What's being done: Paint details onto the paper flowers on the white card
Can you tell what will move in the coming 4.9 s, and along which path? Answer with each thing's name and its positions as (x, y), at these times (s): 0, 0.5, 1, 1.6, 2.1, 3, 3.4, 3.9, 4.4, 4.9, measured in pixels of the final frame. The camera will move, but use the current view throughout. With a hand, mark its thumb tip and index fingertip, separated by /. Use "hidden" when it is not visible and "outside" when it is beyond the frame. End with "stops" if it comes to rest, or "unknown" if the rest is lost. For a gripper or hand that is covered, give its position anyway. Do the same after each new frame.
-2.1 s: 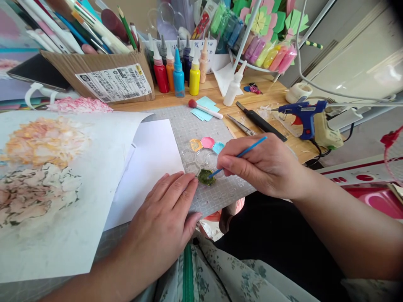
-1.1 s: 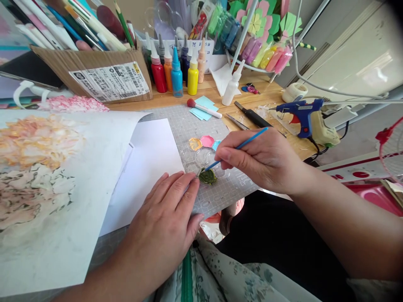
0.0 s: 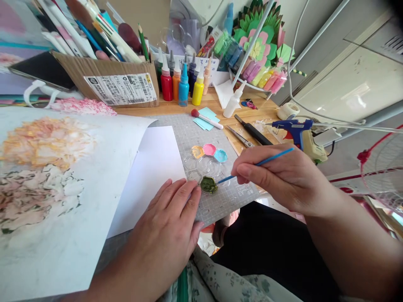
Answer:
thin blue paintbrush: (253, 166) (271, 198) (268, 212) (257, 182) (252, 176) (241, 165) (238, 170) (237, 167) (241, 162) (250, 173)
right hand: (238, 172)/(240, 184) (255, 202)/(245, 202) (258, 212)/(248, 210) (243, 183)/(238, 188) (239, 177)/(235, 184) (230, 166)/(231, 183) (228, 167)/(227, 182) (227, 164)/(230, 181) (231, 158)/(234, 176) (245, 174)/(238, 183)

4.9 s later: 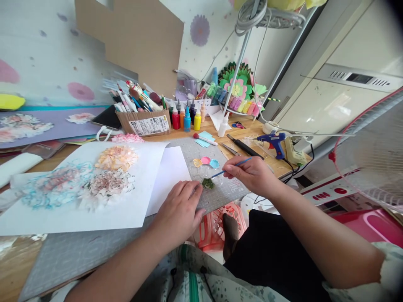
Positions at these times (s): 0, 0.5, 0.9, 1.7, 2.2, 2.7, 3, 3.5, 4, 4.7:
thin blue paintbrush: (230, 168) (237, 182) (239, 187) (239, 185) (238, 177) (238, 177) (237, 184) (239, 184) (247, 175) (246, 184)
left hand: (201, 206)/(203, 187) (203, 207)/(204, 188) (203, 206)/(204, 188) (204, 207)/(204, 187) (204, 208)/(204, 188) (205, 208)/(205, 188) (204, 207)/(204, 188) (204, 208)/(206, 189) (232, 204)/(237, 197) (244, 200)/(240, 198)
right hand: (225, 167)/(225, 176) (236, 182)/(234, 185) (237, 188)/(232, 191) (237, 185)/(234, 187) (237, 175)/(236, 185) (237, 174)/(237, 184) (237, 184)/(233, 185) (240, 186)/(237, 184) (263, 174)/(249, 171) (254, 191)/(245, 175)

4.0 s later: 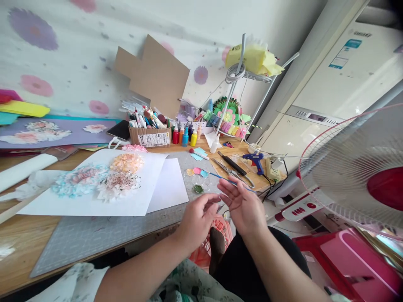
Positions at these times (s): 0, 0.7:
left hand: (216, 203)/(221, 199) (223, 196)/(221, 197)
right hand: (239, 180)/(230, 179) (230, 191)/(226, 181)

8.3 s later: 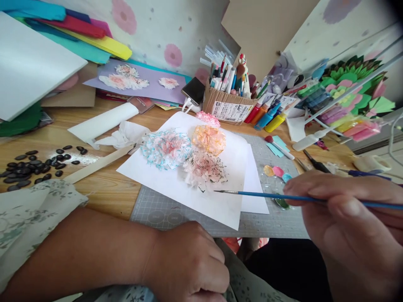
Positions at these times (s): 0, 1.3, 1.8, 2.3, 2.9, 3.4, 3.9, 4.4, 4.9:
thin blue paintbrush: (309, 199) (310, 192) (308, 192) (307, 194) (307, 191) (311, 188) (299, 187) (290, 187) (281, 188)
right hand: (322, 196)/(316, 194) (306, 189)/(294, 190) (308, 191)/(296, 190) (309, 195)/(298, 191) (304, 189)/(296, 189) (302, 188)/(295, 188) unknown

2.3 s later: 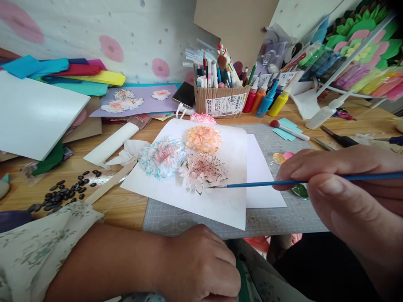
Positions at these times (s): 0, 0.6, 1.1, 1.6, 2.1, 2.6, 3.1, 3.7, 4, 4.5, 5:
thin blue paintbrush: (305, 182) (302, 178) (305, 174) (295, 175) (287, 176) (279, 178) (284, 183) (285, 178) (282, 177) (278, 175) (284, 172)
left hand: outside/(210, 293) outside/(210, 294) outside/(211, 297) outside/(210, 295) outside/(211, 298) stops
right hand: (308, 182)/(294, 180) (299, 177)/(290, 178) (295, 176)/(287, 177) unknown

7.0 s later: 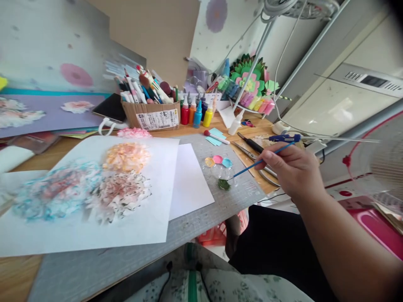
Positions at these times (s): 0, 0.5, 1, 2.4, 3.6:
thin blue paintbrush: (261, 161) (261, 165) (223, 177) (199, 173) (199, 177)
right hand: (260, 153)/(259, 157) (272, 162)/(270, 164) (228, 167)/(223, 166) (205, 168)/(203, 168) (203, 171)/(201, 173)

